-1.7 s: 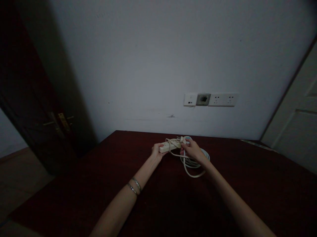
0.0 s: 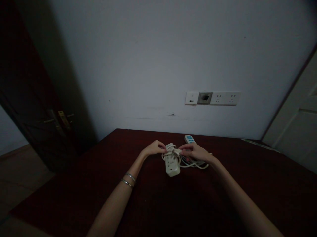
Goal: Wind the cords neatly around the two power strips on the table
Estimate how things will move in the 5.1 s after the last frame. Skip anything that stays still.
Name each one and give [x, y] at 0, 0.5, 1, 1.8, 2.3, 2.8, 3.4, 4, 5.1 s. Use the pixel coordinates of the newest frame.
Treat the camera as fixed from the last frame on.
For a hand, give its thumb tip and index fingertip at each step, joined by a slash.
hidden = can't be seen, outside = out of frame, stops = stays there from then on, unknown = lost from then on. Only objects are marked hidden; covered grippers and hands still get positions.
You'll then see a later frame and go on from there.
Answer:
cream power strip with cord and plug: [172, 159] [175, 155] [176, 156] [177, 156] [177, 156] [178, 155] [177, 157] [174, 159] [172, 162]
left hand: [166, 152]/[167, 153] [169, 145]/[170, 147] [173, 145]/[173, 147] [173, 144]/[173, 146] [176, 149]/[172, 147] [177, 146]/[173, 147] [174, 143]/[171, 149] [174, 149]/[171, 155] [174, 148]/[172, 142]
right hand: [180, 154]/[177, 153] [179, 149]/[176, 145] [179, 152]/[180, 152] [179, 150]/[181, 151] [179, 151]/[181, 151] [180, 147]/[182, 145] [179, 149]/[179, 147] [176, 152]/[176, 151] [174, 155]/[178, 156]

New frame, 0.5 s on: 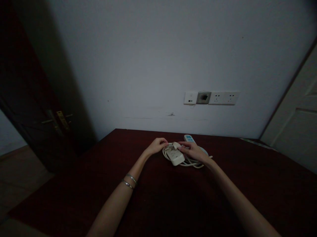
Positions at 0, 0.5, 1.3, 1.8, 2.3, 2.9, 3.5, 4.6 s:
cream power strip with cord and plug: [174, 154] [175, 156] [176, 156] [176, 156] [178, 155] [176, 156] [173, 158] [171, 162]
left hand: [169, 145]/[169, 146] [172, 145]/[172, 146] [172, 144]/[172, 145] [175, 148]/[171, 146] [176, 146]/[172, 147] [173, 142]/[170, 149] [173, 149]/[170, 154] [173, 147]/[171, 142]
right hand: [178, 148]/[175, 145] [178, 151]/[179, 151] [178, 150]/[180, 151] [178, 150]/[180, 151] [179, 147]/[181, 145] [178, 148]/[179, 147] [175, 152]/[175, 150] [173, 154]/[177, 156]

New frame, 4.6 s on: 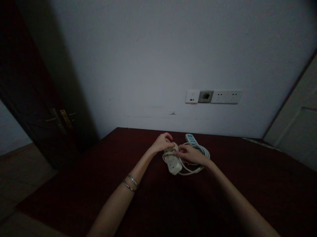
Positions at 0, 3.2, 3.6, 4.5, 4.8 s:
cream power strip with cord and plug: [172, 160] [161, 132] [166, 132] stops
left hand: [174, 146]/[172, 140] [163, 126]/[160, 124] [167, 124]/[166, 122] [165, 122]/[164, 120] [169, 125]/[165, 123]
right hand: [174, 153]/[178, 154] [247, 115]/[242, 119] [189, 130]/[185, 134] [178, 142]/[172, 149] [177, 144]/[173, 148]

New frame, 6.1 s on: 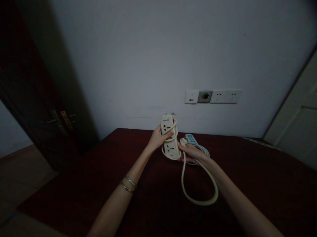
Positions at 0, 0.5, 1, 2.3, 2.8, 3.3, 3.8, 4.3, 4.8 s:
cream power strip with cord and plug: [170, 137] [169, 138] [168, 137] [155, 133] [158, 137] [166, 147] [168, 146] [169, 143] [167, 149]
left hand: [173, 133]/[170, 127] [171, 132]/[169, 128] [170, 132]/[167, 128] [160, 134]/[155, 124] [161, 134]/[157, 128] [172, 143]/[172, 137] [173, 144]/[174, 135] [172, 148]/[174, 134] [169, 143]/[169, 144]
right hand: [175, 144]/[173, 146] [174, 144]/[174, 150] [174, 149]/[172, 151] [269, 112]/[272, 120] unknown

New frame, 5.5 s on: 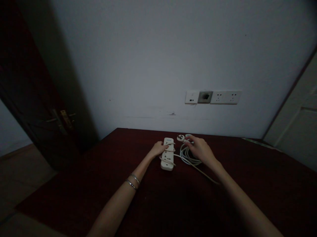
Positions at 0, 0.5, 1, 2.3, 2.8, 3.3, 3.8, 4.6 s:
cream power strip with cord and plug: [168, 153] [168, 152] [169, 151] [171, 152] [172, 151] [174, 151] stops
left hand: [168, 147]/[167, 147] [169, 144]/[166, 145] [168, 140]/[167, 140] [172, 141]/[170, 141] [174, 141]/[171, 141] [176, 142]/[172, 141] [176, 144]/[172, 142] [178, 143]/[173, 140]
right hand: [185, 142]/[185, 140] [184, 144]/[183, 141] [178, 147]/[178, 146] [182, 147]/[181, 147] [182, 146]/[182, 144] [183, 147]/[183, 146] [183, 146]/[183, 145] [181, 146]/[183, 139]

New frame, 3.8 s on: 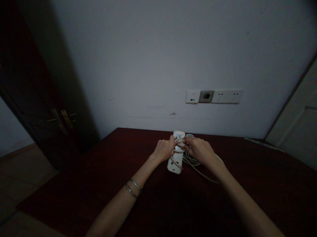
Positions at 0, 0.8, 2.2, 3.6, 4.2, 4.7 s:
cream power strip with cord and plug: [177, 152] [177, 151] [177, 154] [179, 155] [167, 144] [161, 131]
left hand: [176, 143]/[173, 141] [179, 143]/[174, 140] [175, 144]/[175, 143] [180, 143]/[181, 138] [171, 138]/[169, 135] [159, 128]/[156, 126]
right hand: [184, 146]/[184, 145] [182, 146]/[184, 139] [181, 143]/[182, 141] [182, 139]/[184, 137] [218, 120]/[217, 118] outside/[296, 112]

